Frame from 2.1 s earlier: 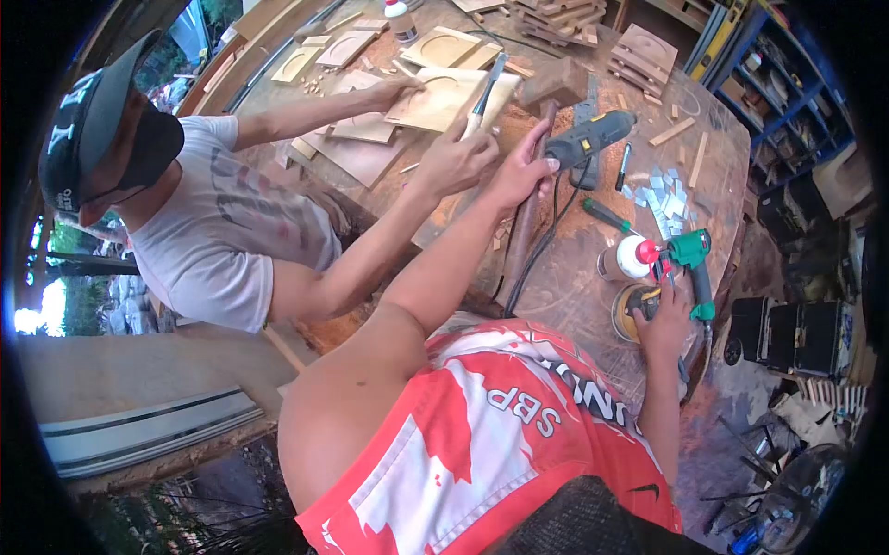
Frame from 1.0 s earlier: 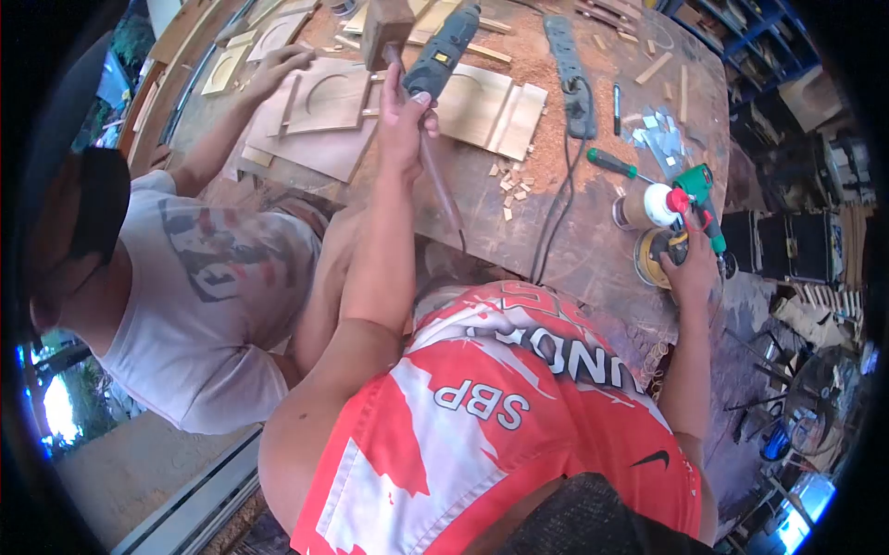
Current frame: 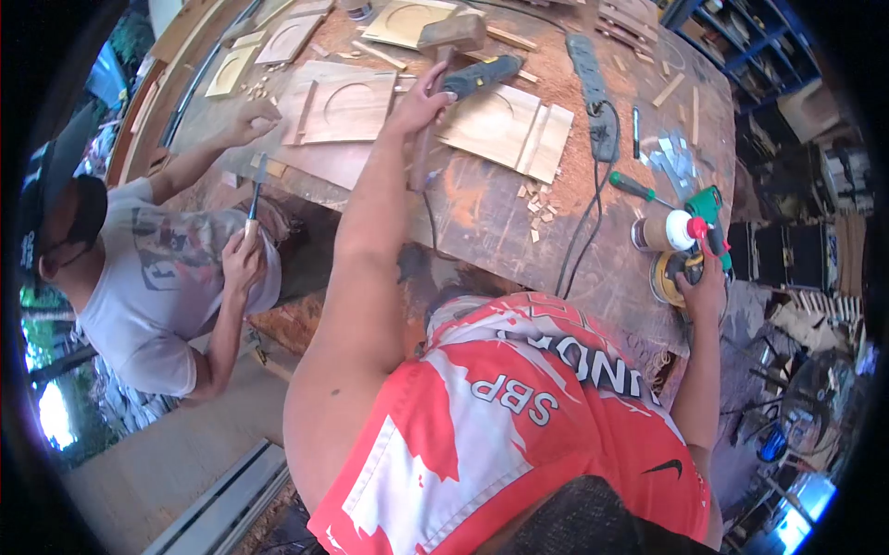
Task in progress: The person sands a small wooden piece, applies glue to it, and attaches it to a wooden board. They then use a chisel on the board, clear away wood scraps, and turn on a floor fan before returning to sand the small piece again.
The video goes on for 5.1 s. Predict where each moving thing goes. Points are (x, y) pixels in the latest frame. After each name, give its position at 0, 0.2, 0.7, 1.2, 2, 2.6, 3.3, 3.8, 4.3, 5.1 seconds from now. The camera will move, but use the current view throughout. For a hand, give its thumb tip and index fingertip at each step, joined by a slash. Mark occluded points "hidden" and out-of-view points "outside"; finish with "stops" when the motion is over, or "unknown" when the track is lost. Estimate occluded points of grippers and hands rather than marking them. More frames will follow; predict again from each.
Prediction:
wooden board with round recess and groove: (507, 129) (507, 129) (507, 129) (518, 129) (526, 119) (523, 122) (528, 112) (525, 109) stops
left hand: (454, 99)/(446, 64) (450, 104)/(448, 71) (489, 148)/(491, 111) (483, 149)/(501, 125) (489, 136)/(497, 120) (489, 146)/(500, 127) (488, 132)/(496, 114) stops
right hand: (682, 274)/(707, 243) (681, 275)/(706, 239) (683, 275)/(704, 236) (684, 267)/(708, 248) (517, 194)/(537, 159) (535, 229)/(548, 200) (561, 170)/(570, 155) (595, 162)/(601, 156) (558, 148)/(561, 145) (588, 193)/(581, 189)

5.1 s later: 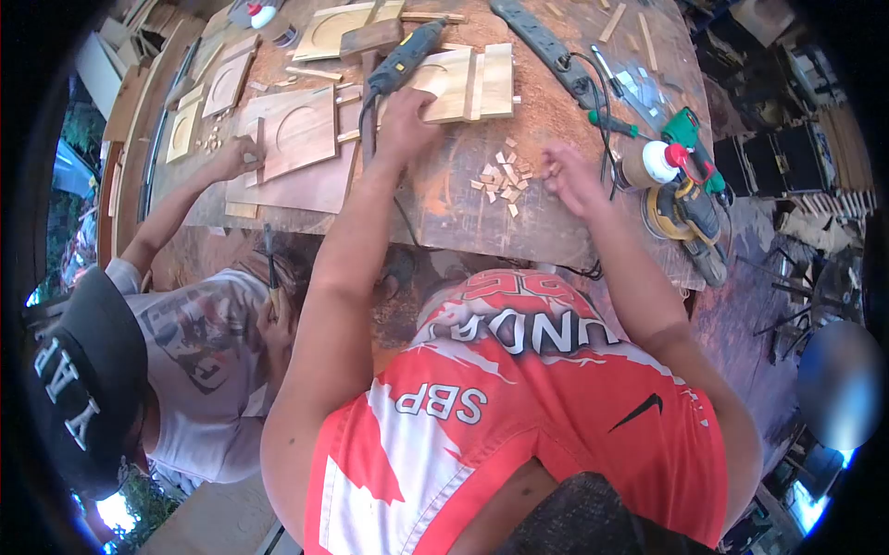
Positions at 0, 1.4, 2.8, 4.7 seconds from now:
chisel with pale handle: (272, 275) (272, 275) (272, 275) (353, 152)
left hand: (432, 118)/(432, 97) (432, 117)/(433, 99) (431, 121)/(430, 105) (352, 168)/(342, 157)
right hand: (552, 148)/(544, 146) (499, 167)/(499, 158) (512, 159)/(513, 150) (511, 153)/(518, 132)

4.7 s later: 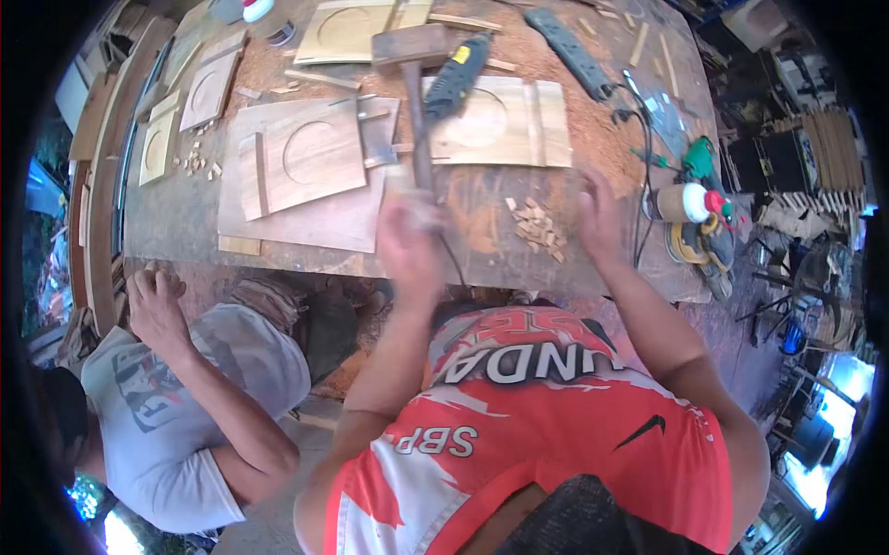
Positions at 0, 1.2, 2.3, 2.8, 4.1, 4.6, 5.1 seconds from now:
wooden board with round recess and groove: (500, 122) (572, 129) (694, 240) (713, 255) (516, 251) (514, 245) (511, 243)
chisel with pale handle: (399, 187) (685, 168) (761, 306) (742, 349) (605, 243) (587, 317) (585, 296)
left hand: (414, 213)/(398, 199) (404, 148)/(401, 120) (525, 249)/(519, 234) (597, 238)/(584, 206) (541, 268)/(518, 211) (529, 219)/(517, 187) (520, 215)/(499, 184)
right hand: (573, 195)/(578, 171) (637, 155)/(645, 154) (726, 264)/(729, 268) (741, 318)/(740, 304) (582, 260)/(587, 251) (578, 337)/(571, 321) (577, 309)/(566, 312)

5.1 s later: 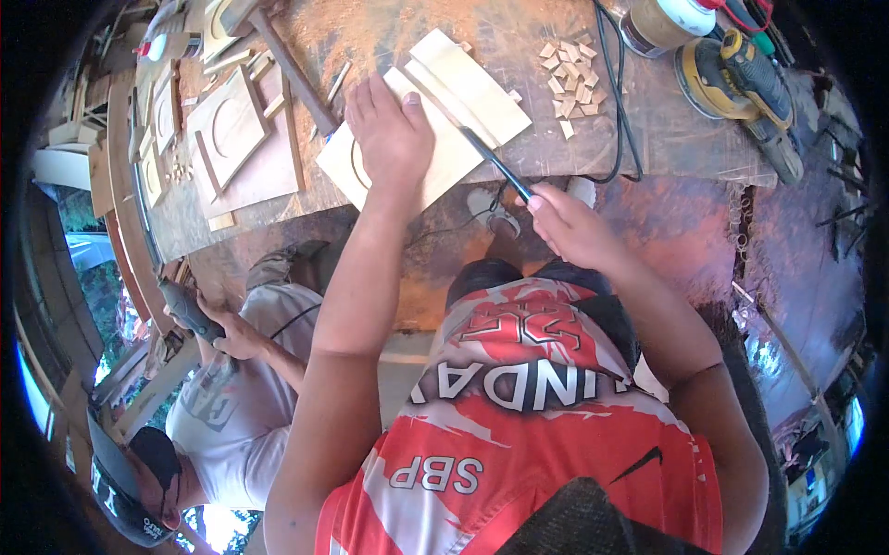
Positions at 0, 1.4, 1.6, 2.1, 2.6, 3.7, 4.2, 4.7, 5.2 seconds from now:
wooden board with round recess and groove: (429, 132) (421, 128) (422, 127) (425, 126) (427, 128) (411, 148) (401, 130) (401, 128) (393, 129)
chisel with pale handle: (511, 178) (488, 150) (504, 162) (465, 131) (469, 125) (518, 190) (498, 138) (477, 122) (447, 101)
right hand: (532, 199)/(526, 205) (507, 176)/(513, 185) (530, 201)/(529, 171) (495, 163)/(486, 130) (510, 170)/(506, 135) (534, 228)/(532, 188) (527, 176)/(516, 143) (503, 155)/(496, 125) (474, 129)/(470, 104)

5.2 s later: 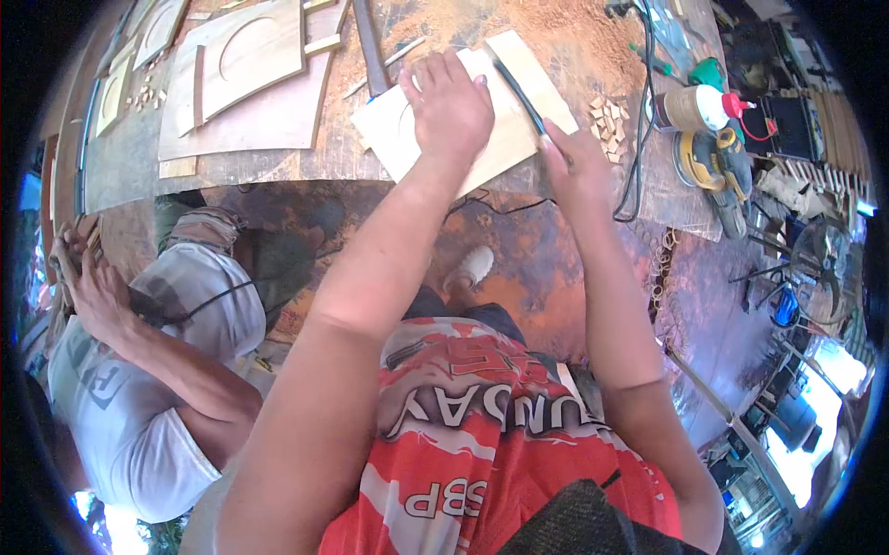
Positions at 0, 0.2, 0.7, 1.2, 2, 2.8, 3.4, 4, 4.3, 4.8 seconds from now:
wooden board with round recess and groove: (469, 115) (468, 115) (465, 117) (476, 114) (484, 124) (485, 139) (472, 124) (459, 136) stops
chisel with pale handle: (531, 111) (527, 106) (524, 102) (552, 134) (611, 236) (581, 64) (560, 14) stops
small wooden piece: hidden hidden hidden hidden hidden hidden hidden (609, 125) (586, 173) (623, 192)
left hand: (478, 75)/(449, 46) (479, 76)/(449, 48) (479, 76)/(449, 49) (478, 76)/(448, 49) (548, 136)/(527, 102) (569, 236)/(556, 199) (507, 179)/(516, 144) (542, 207)/(557, 176) (592, 173)/(588, 155) (622, 184)/(614, 174)
right hand: (544, 143)/(545, 121) (546, 142)/(547, 119) (537, 134)/(541, 113) (568, 172)/(571, 151) (610, 281)/(611, 255) (596, 97)/(600, 78) (611, 113)/(611, 103) (611, 125)/(609, 113) (606, 169)/(601, 147) (637, 203)/(630, 181)

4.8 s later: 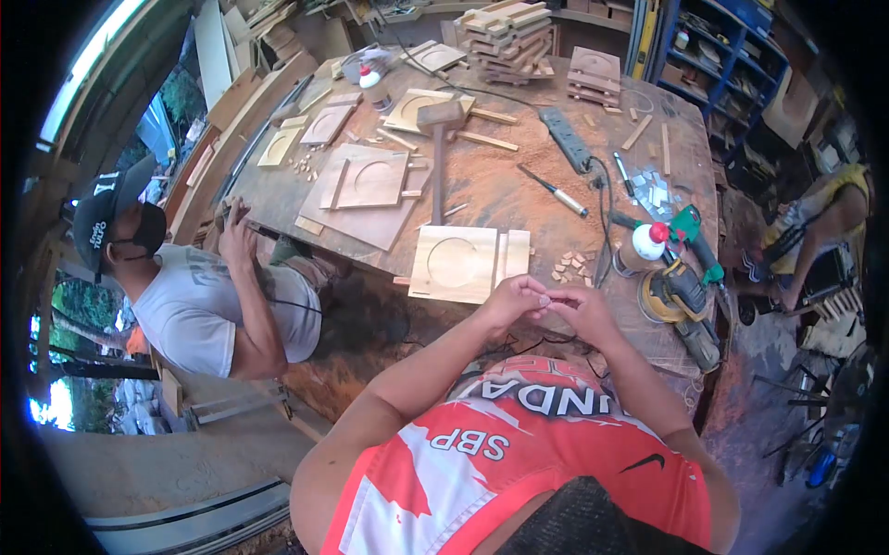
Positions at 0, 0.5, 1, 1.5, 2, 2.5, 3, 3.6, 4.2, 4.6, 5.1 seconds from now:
small wooden piece: (545, 300) (584, 319) (561, 321) (495, 289) (490, 277) (589, 273) (694, 270) (726, 275) (781, 384) (798, 457) hidden
yellow and black orbital sander: (676, 298) (676, 298) (676, 298) (676, 298) (676, 298) (669, 293) (723, 304) (733, 298) (727, 293) (725, 306) hidden
left hand: (546, 295)/(545, 291) (582, 312)/(583, 308) (557, 314)/(558, 314) (496, 282)/(498, 280) (494, 270)/(499, 267) (569, 273)/(568, 270) (690, 270)/(689, 258) (726, 275)/(722, 246) (721, 281)/(716, 255) (764, 259)/(765, 252) unknown
right hand: (550, 305)/(547, 291) (591, 319)/(587, 311) (572, 317)/(570, 310) (541, 289)/(542, 287) (624, 290)/(634, 290) (674, 297)/(679, 252) (755, 307)/(759, 271) (764, 301)/(766, 263) (758, 307)/(768, 266) (740, 312)/(753, 278) (706, 317)/(706, 284)

